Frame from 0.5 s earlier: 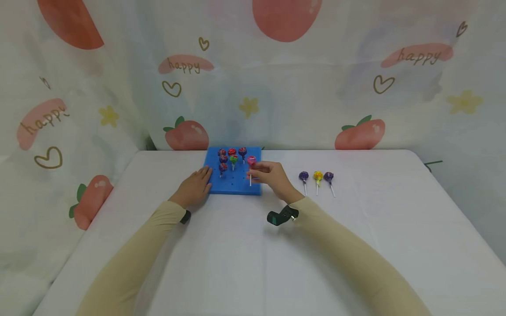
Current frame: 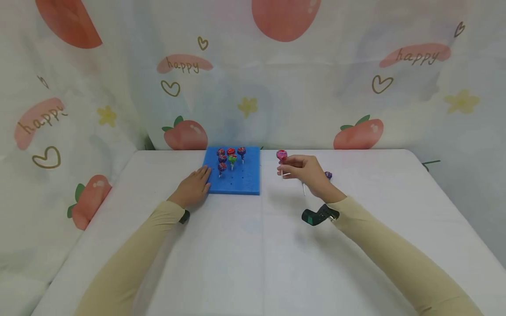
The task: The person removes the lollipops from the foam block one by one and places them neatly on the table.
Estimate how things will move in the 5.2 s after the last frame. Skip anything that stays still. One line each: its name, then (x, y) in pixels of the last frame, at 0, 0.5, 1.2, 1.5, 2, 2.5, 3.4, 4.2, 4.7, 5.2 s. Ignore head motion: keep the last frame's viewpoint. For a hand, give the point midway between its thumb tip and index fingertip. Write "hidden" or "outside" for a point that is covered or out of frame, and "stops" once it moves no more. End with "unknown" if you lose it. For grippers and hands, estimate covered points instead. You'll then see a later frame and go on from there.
pink lollipop: (281, 156) (319, 160) (341, 169) (342, 173) (341, 176) stops
right hand: (288, 165) (326, 169) (350, 176) (351, 179) (351, 181) (350, 182) (350, 183) (351, 184) (351, 184) (354, 173)

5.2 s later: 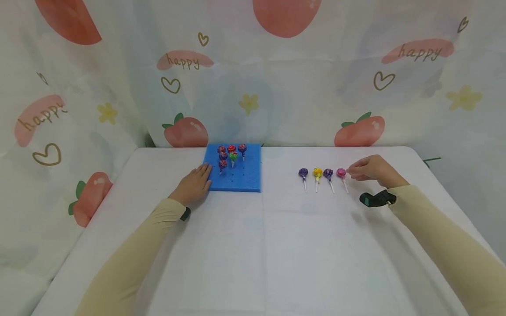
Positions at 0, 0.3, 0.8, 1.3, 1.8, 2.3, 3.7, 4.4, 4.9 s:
purple lollipop: (223, 164) (223, 164) (223, 164) (223, 164) (221, 165) (217, 166) (227, 165) (277, 162) (326, 155)
right hand: (355, 170) (331, 162) (271, 163) (240, 169) (231, 168) (226, 168) (236, 171) (284, 169) (330, 163)

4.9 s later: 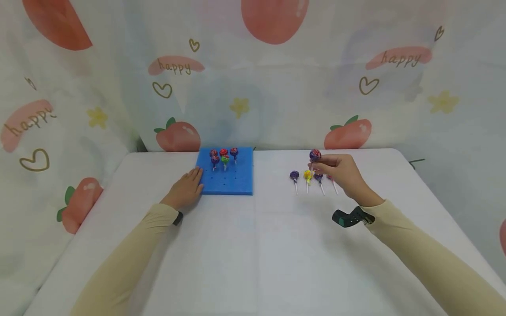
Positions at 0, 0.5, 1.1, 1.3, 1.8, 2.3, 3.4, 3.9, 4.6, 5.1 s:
purple lollipop: (315, 156) (343, 156) (348, 164) (347, 170) (345, 175) stops
right hand: (320, 164) (349, 163) (355, 171) (355, 176) (354, 181) (352, 181) (340, 162) (282, 150) (250, 154) (244, 155)

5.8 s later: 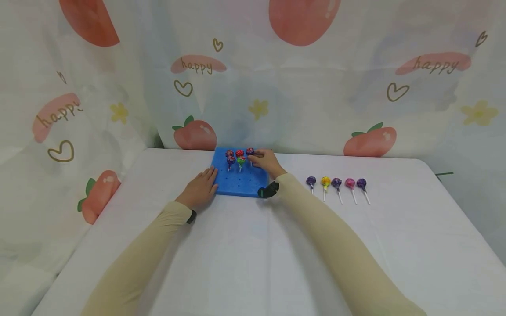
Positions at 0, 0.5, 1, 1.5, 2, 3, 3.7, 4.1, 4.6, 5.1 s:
purple lollipop: (250, 153) (251, 147) (249, 151) (255, 149) (286, 160) (317, 204) (314, 209) stops
right hand: (259, 155) (260, 151) (262, 153) (269, 152) (300, 163) (332, 207) (327, 215) stops

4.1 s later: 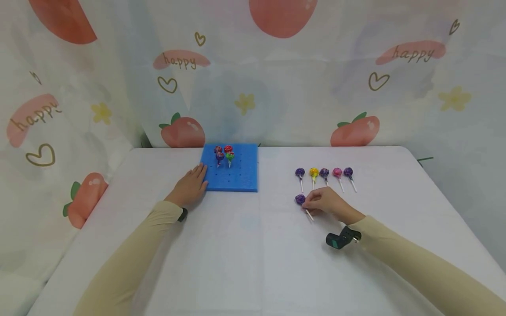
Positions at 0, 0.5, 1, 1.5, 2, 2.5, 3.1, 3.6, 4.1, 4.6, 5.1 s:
right hand: (312, 206) (313, 205) (313, 208) (314, 209) (313, 208) (315, 206) (305, 178) (257, 154) (243, 156) (239, 161) (239, 161)

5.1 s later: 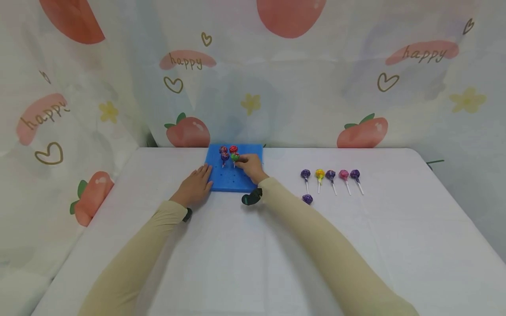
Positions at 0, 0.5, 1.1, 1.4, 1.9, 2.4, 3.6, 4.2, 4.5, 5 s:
green lollipop: (235, 158) (235, 153) (241, 147) (256, 151) (296, 161) (322, 178) (323, 199) stops
right hand: (244, 162) (244, 156) (250, 152) (264, 158) (304, 169) (332, 187) (333, 206) stops

